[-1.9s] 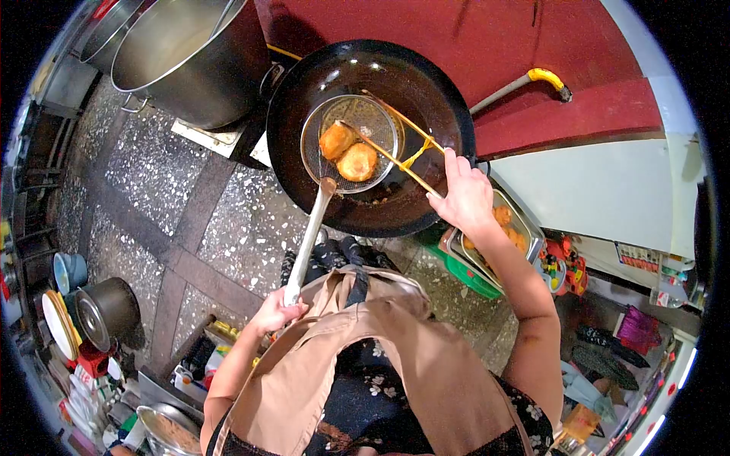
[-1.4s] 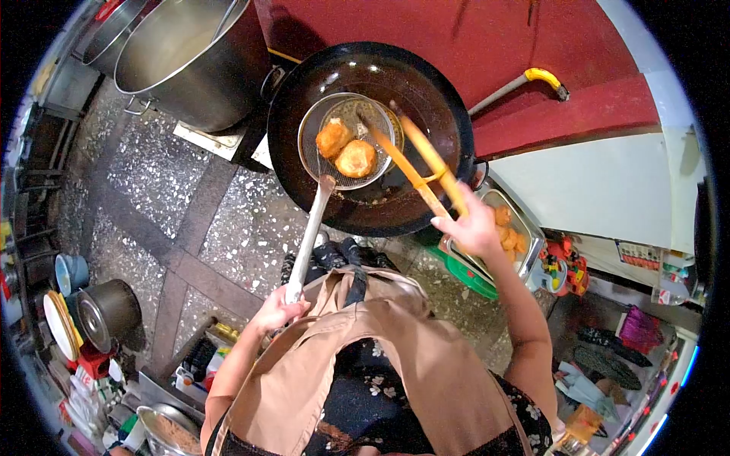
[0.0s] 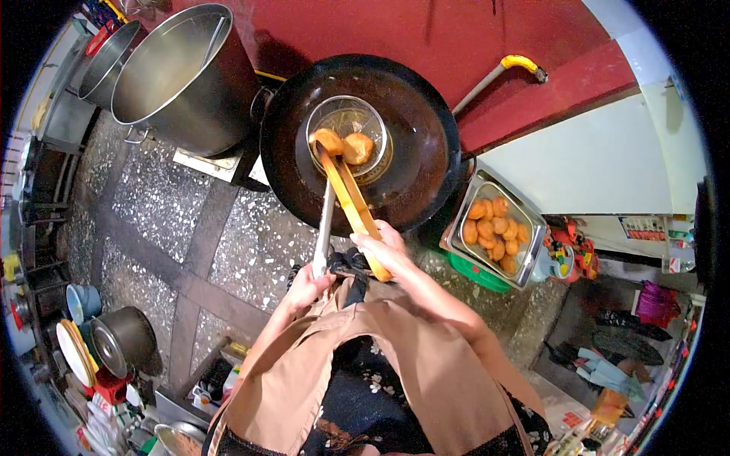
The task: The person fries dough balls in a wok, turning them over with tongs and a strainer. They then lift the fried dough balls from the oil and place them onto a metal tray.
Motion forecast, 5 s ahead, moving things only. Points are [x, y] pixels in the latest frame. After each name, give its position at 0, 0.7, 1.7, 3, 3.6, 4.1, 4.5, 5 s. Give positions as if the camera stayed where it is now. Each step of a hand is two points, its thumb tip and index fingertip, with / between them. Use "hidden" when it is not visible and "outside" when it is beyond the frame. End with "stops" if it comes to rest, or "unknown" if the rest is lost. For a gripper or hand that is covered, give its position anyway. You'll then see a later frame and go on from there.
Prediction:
long-handled wire mesh strainer: [339, 166] [330, 157] [330, 163] [345, 174] [348, 172] [344, 173] [336, 170] [323, 163]
yellow bamboo tongs: [354, 209] [405, 226] [392, 194] [391, 211] [415, 212] [386, 211] [390, 211] [419, 212]
golden fried dough ball: [326, 142] [384, 174] [393, 137] stops
golden fried dough ball: [357, 148] [345, 142] [348, 151] [369, 160] [369, 161] [353, 165] [357, 165] [384, 171]
left hand: [335, 276]/[330, 276] [332, 262]/[328, 263] [310, 269]/[309, 265] [302, 268]/[296, 271] [298, 270]/[292, 269] [295, 273]/[290, 269] [303, 273]/[296, 273] [291, 259]/[284, 259]
right hand: [354, 232]/[362, 225] [411, 238]/[408, 246] [400, 218]/[398, 211] [403, 238]/[405, 218] [420, 235]/[420, 222] [397, 234]/[399, 220] [404, 233]/[398, 227] [423, 231]/[427, 219]

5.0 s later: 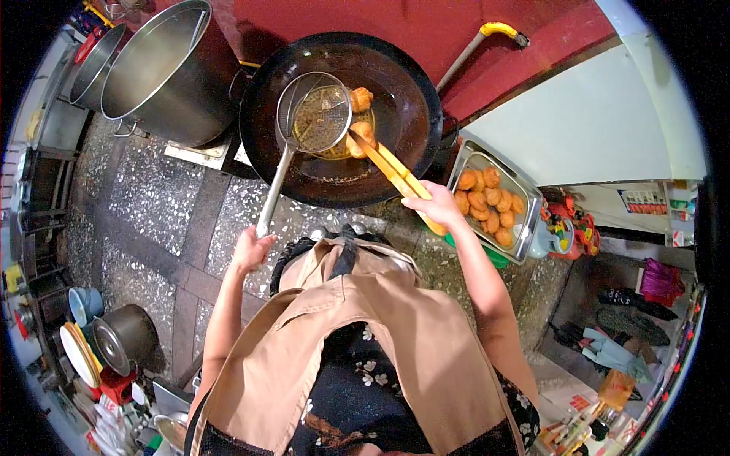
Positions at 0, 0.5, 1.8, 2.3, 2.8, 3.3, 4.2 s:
long-handled wire mesh strainer: [299, 136] [319, 153] [322, 145] [323, 144] [321, 144] stops
yellow bamboo tongs: [400, 179] [379, 154] [406, 164] [396, 161] [396, 155] [381, 159] [362, 147]
golden fried dough ball: [360, 139] [348, 124] [325, 126] [325, 126] [325, 126] [320, 121] [328, 124]
left hand: [273, 234]/[267, 235] [284, 241]/[277, 246] [305, 234]/[304, 240] [315, 231]/[313, 239] [299, 220]/[304, 231] [269, 218]/[277, 232] [317, 222]/[314, 232]
right hand: [406, 198]/[410, 187] [388, 181]/[406, 157] [400, 194]/[424, 177] [392, 191]/[418, 172] [391, 184]/[416, 167] [388, 190]/[411, 156] [371, 170]/[389, 142]

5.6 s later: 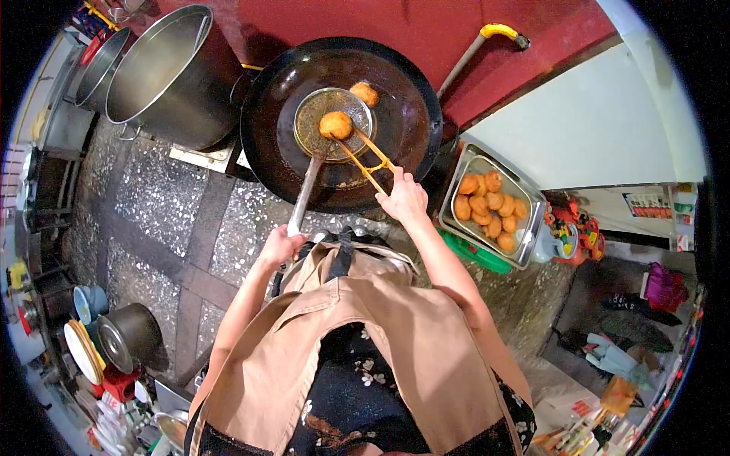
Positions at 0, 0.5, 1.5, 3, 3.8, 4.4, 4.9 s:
long-handled wire mesh strainer: [323, 149] [321, 146] [309, 140] [327, 149] stops
yellow bamboo tongs: [376, 168] [391, 135] [392, 131] [382, 161] [407, 171] [397, 161] [426, 158]
golden fried dough ball: [335, 125] [333, 121] [319, 117] [338, 127] stops
left hand: [307, 233]/[302, 235] [306, 231]/[301, 234] [301, 236]/[298, 237] [311, 243]/[305, 245] [310, 243]/[306, 243] [303, 247]/[298, 248] [306, 249]/[299, 251]
right hand: [382, 192]/[402, 169] [390, 158]/[413, 142] [404, 152]/[419, 128] [391, 187]/[408, 157] [418, 198]/[437, 169] [411, 186]/[426, 151] [433, 187]/[457, 156]

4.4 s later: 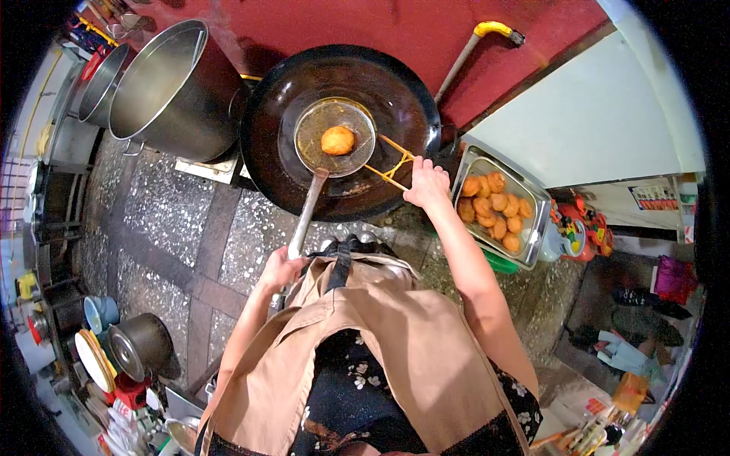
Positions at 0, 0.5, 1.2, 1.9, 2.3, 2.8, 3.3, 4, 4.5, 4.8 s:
long-handled wire mesh strainer: [325, 163] [325, 163] [333, 164] [334, 168] [338, 167] [343, 173] [345, 171] [345, 170] [348, 170] [351, 169]
yellow bamboo tongs: [396, 168] [424, 163] [432, 155] [427, 153] [426, 153] [427, 152] [430, 152] [427, 153] stops
golden fried dough ball: [338, 140] [338, 140] [345, 144] [348, 147] [353, 145] [359, 152] [363, 152] stops
left hand: [305, 256]/[301, 257] [308, 259]/[302, 260] [308, 260]/[301, 259] [303, 262]/[295, 261] [306, 265]/[299, 265] [306, 268]/[299, 268] [302, 261]/[296, 257] [307, 262]/[294, 258] [317, 267]/[306, 258] [324, 269]/[313, 262]
right hand: [411, 192]/[424, 156] [432, 192]/[456, 159] [433, 186]/[461, 159] [429, 181]/[456, 158] stops

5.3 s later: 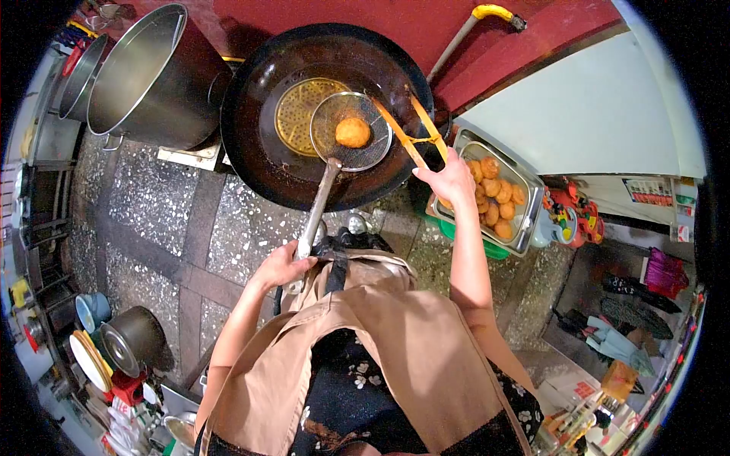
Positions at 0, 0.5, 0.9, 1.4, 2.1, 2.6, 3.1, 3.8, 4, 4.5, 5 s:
long-handled wire mesh strainer: [339, 154] [338, 153] [337, 152] [334, 151] [325, 144] stops
yellow bamboo tongs: [421, 139] [421, 138] [420, 136] [419, 133] [420, 134] [420, 134] [419, 133] [408, 148] [408, 158] [405, 165] [413, 149]
left hand: [314, 257]/[302, 251] [308, 241]/[296, 243] [305, 238]/[297, 245] [296, 232]/[284, 229] [260, 218]/[241, 211] [253, 213]/[233, 207] [250, 211]/[231, 201] [254, 209]/[236, 194] [255, 208]/[237, 194] [256, 207]/[238, 193] [259, 205]/[243, 191]

